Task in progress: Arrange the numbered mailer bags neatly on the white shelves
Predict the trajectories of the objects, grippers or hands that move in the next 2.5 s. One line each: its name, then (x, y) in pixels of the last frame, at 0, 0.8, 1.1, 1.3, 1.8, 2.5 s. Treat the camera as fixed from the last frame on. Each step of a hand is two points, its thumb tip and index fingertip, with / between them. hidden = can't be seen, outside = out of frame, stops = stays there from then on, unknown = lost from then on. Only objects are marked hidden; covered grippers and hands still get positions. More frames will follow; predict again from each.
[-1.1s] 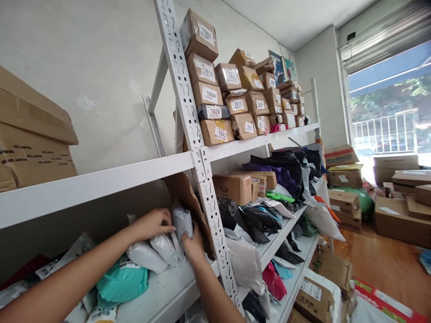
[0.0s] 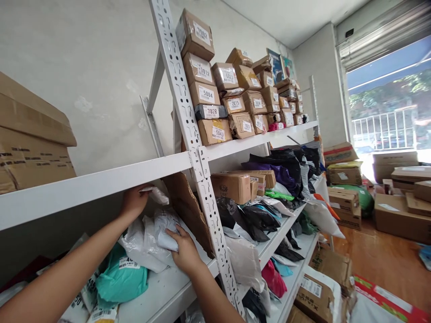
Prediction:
small flat white mailer bag: (156, 194) (137, 202) (130, 205) (133, 201) (182, 220) (184, 228)
pale gray-blue mailer bag: (167, 231) (171, 235) (176, 237) (171, 231) (175, 237) (174, 239)
right hand: (175, 251)/(166, 229) (159, 197)/(157, 185) (151, 243)/(158, 219) (180, 273)/(173, 230) (178, 256)/(182, 236) unknown

